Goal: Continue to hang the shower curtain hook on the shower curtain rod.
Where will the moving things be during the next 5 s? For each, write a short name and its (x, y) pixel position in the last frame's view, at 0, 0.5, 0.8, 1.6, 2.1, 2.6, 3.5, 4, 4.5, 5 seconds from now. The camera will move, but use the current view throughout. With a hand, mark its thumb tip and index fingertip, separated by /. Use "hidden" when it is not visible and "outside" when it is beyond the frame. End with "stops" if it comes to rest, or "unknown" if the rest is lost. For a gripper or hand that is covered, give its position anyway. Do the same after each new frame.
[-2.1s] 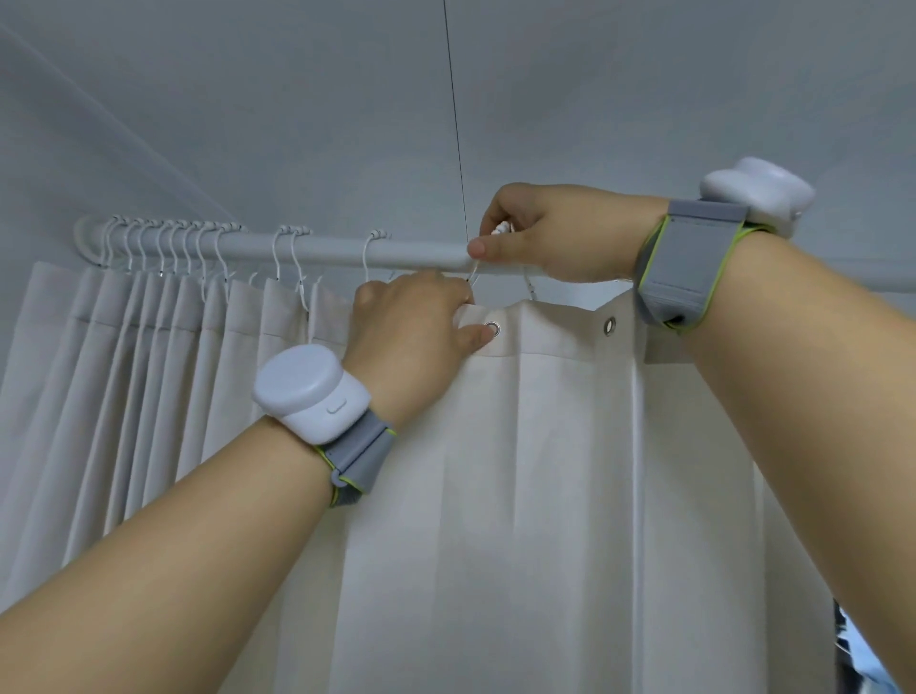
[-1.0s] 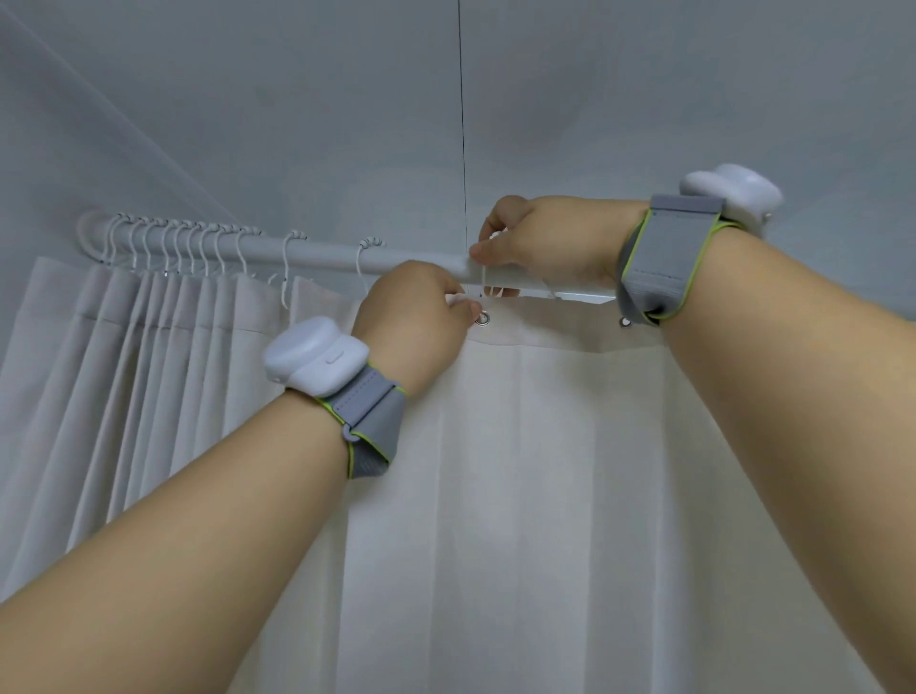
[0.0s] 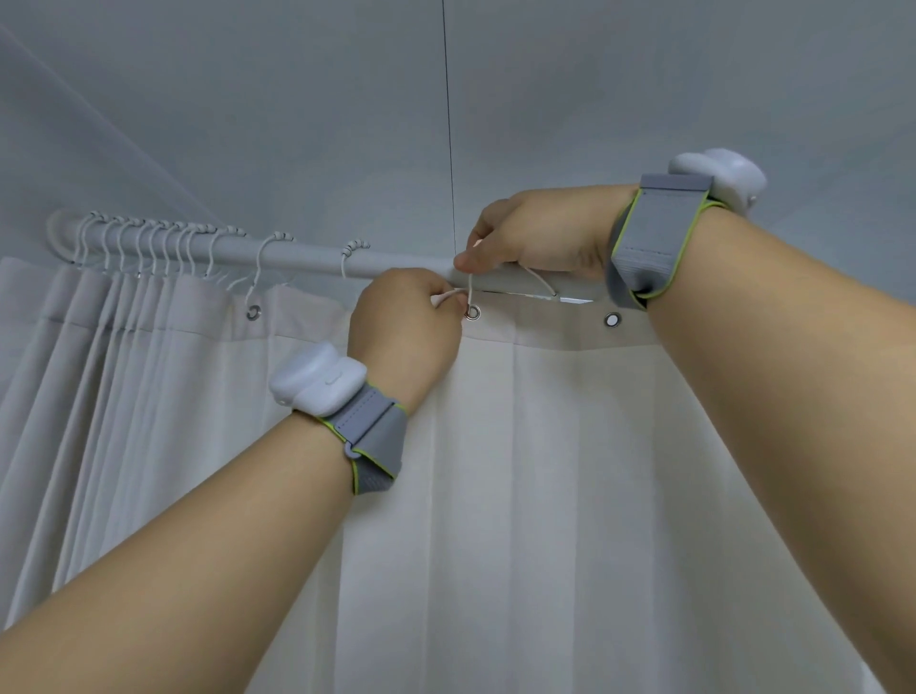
white shower curtain: (458, 501) (451, 504) (454, 507) (460, 506) (471, 514) (465, 522) (494, 540) (500, 513) (457, 517) (465, 505)
white curtain hook: (471, 282) (470, 298) (468, 282) (466, 288) (478, 285) (488, 266) (401, 271) stops
white curtain hook: (538, 279) (538, 279) (538, 279) (538, 279) (538, 279) (538, 279) (550, 267) (547, 267) (506, 269) (506, 267)
left hand: (458, 286)/(458, 307) (462, 332)/(452, 322) (492, 320)/(481, 338) (470, 323)/(476, 335) (472, 323)/(481, 332) (460, 317)/(470, 327) (550, 348)/(538, 320) (538, 336)/(519, 315) (411, 337)/(458, 309) (549, 341)/(455, 327)
right hand: (453, 260)/(476, 260) (458, 260)/(472, 270) (449, 295)/(472, 270) (452, 310)/(465, 269) (462, 303)/(470, 270) (456, 295)/(469, 265) (549, 276)/(503, 241) (529, 263)/(528, 259) (496, 253)/(499, 251) (499, 246)/(494, 254)

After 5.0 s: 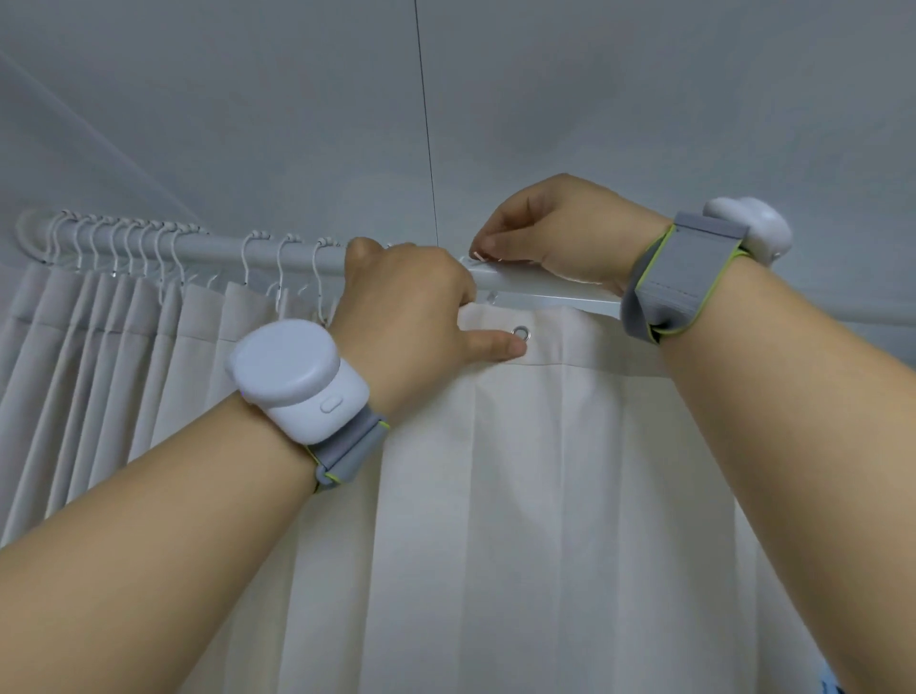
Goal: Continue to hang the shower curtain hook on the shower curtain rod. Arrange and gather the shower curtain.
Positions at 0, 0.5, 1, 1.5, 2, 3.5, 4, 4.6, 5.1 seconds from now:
white shower curtain: (444, 501) (433, 503) (435, 509) (451, 506) (444, 509) (456, 506) (456, 512) (475, 581) (458, 609)
white curtain hook: (479, 265) (464, 271) (476, 283) (482, 286) (468, 284) (481, 291) (483, 289) (495, 310) (495, 310)
left hand: (527, 338)/(434, 324) (494, 334)/(456, 332) (465, 306)/(448, 323) (463, 287)/(457, 309) (467, 328)/(460, 317) (474, 322)/(468, 334) (470, 325)/(465, 336) (503, 394)/(475, 324) (392, 564)/(417, 480)
right hand: (479, 243)/(474, 252) (459, 253)/(487, 275) (455, 283)/(473, 260) (463, 293)/(478, 256) (445, 265)/(470, 263) (456, 284)/(472, 268) (458, 282)/(471, 259) (488, 321)/(511, 253) (505, 543)/(573, 467)

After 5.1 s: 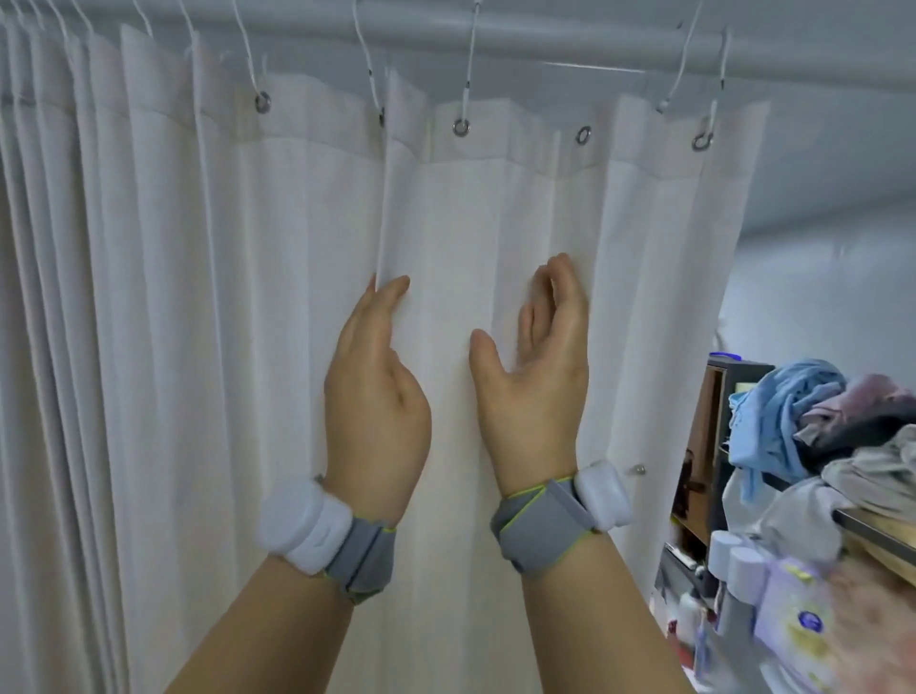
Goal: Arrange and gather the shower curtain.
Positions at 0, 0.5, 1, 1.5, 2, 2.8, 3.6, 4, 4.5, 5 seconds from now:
white shower curtain: (444, 386) (432, 484) (430, 486) (428, 480) (346, 303) (505, 257) (462, 265) (433, 270) (420, 271) (408, 276)
white curtain hook: (684, 54) (684, 54) (684, 54) (684, 54) (684, 54) (688, 25) (643, 21) (598, 29) (557, 17) (546, 20)
left hand: (380, 353)/(399, 275) (406, 512)/(409, 438) (394, 517)/(401, 446) (393, 511)/(403, 442) (464, 236)/(481, 173) (699, 44)/(687, 17) outside/(620, 19) outside/(575, 18) (568, 18)/(573, 20) outside/(557, 28)
right hand: (487, 332)/(557, 261) (459, 511)/(500, 435) (462, 528)/(477, 453) (460, 520)/(478, 448) (492, 251)/(496, 172) (650, 139)/(654, 91) (589, 138)/(588, 96) (567, 121)/(577, 94) (580, 11)/(575, 26) (556, 78)/(549, 67)

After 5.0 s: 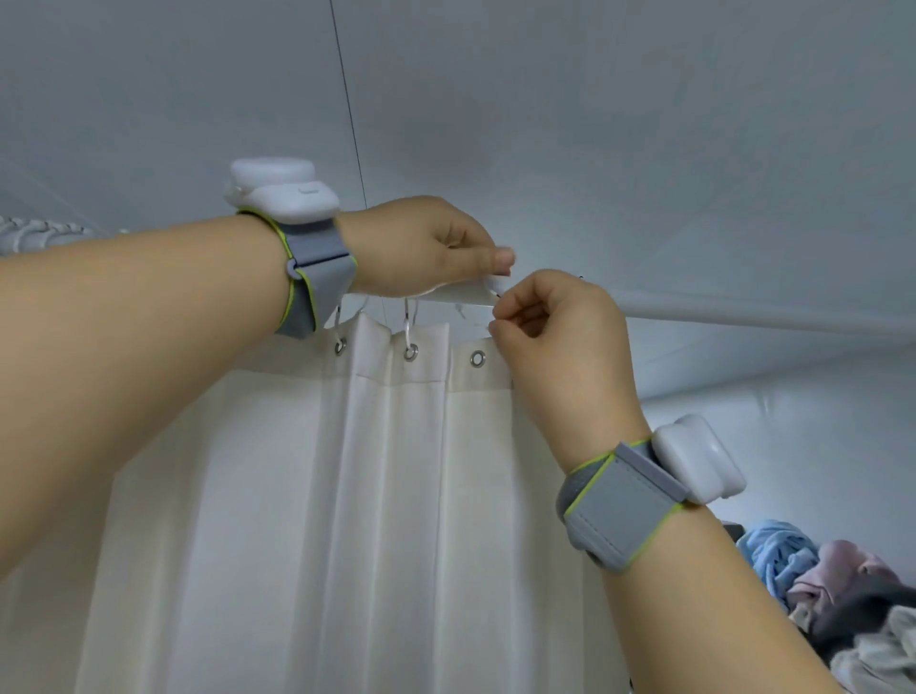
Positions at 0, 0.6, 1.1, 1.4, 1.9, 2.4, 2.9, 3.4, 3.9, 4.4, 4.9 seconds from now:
white shower curtain: (358, 515) (360, 523) (357, 520) (355, 517) (346, 514) (345, 521) (332, 522) (345, 524) (344, 523) (354, 527) (356, 534)
white curtain hook: (492, 291) (474, 308) (472, 301) (471, 299) (467, 301) (465, 303) (460, 305) (463, 310) (463, 290) (470, 297) (481, 302)
left hand: (514, 259)/(501, 279) (498, 290)/(489, 298) (501, 300)/(513, 286) (499, 305)/(513, 268) (496, 298)/(505, 284) (493, 308)/(502, 288) (485, 303)/(503, 267) (498, 295)/(489, 294) (489, 311)/(495, 297) (498, 321)/(485, 312) (512, 309)/(487, 310)
right hand: (504, 320)/(497, 314) (510, 339)/(515, 349) (496, 322)/(494, 331) (492, 309)/(488, 325) (500, 318)/(491, 335) (498, 317)/(489, 332) (492, 321)/(491, 341) (474, 328)/(459, 355) (466, 312)/(457, 346) (474, 312)/(467, 340) (480, 318)/(481, 329)

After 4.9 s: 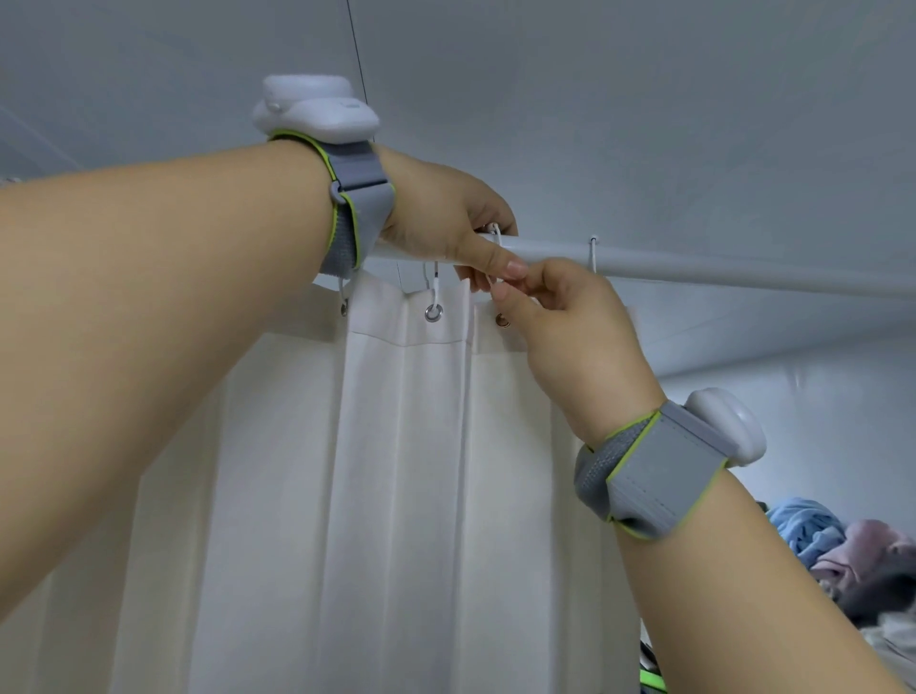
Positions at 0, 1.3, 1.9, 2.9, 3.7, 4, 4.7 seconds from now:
white shower curtain: (372, 494) (366, 499) (381, 514) (421, 511) (417, 502) (418, 509) (428, 515)
white curtain hook: (497, 260) (489, 268) (489, 293) stops
white curtain hook: (594, 255) (594, 255) (594, 255) (589, 267) (586, 264) (582, 267) (584, 276)
left hand: (530, 271)/(504, 274) (521, 271)/(505, 261) (502, 277)/(502, 265) (614, 268)/(568, 269) (604, 282)/(569, 279) (597, 285)/(573, 274) (606, 284)/(582, 267)
right hand: (496, 280)/(497, 292) (493, 304)/(497, 299) (575, 303)/(598, 280) (582, 307)/(573, 313) (570, 310)/(560, 315) (565, 308)/(560, 321) (577, 327)/(574, 330)

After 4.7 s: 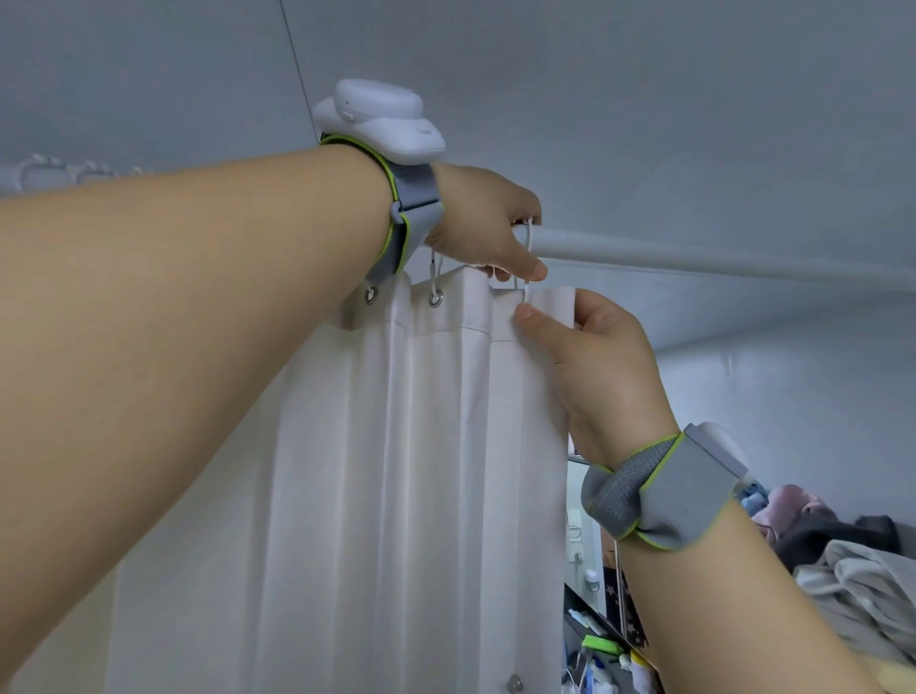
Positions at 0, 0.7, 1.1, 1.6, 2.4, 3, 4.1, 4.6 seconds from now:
white shower curtain: (372, 501) outside outside outside outside outside outside outside
white curtain hook: (528, 258) outside outside outside outside hidden hidden hidden
left hand: (548, 265)/(527, 248) (56, 238)/(18, 150) outside outside outside outside outside outside
right hand: (520, 307)/(518, 311) outside/(200, 267) outside outside outside outside outside outside

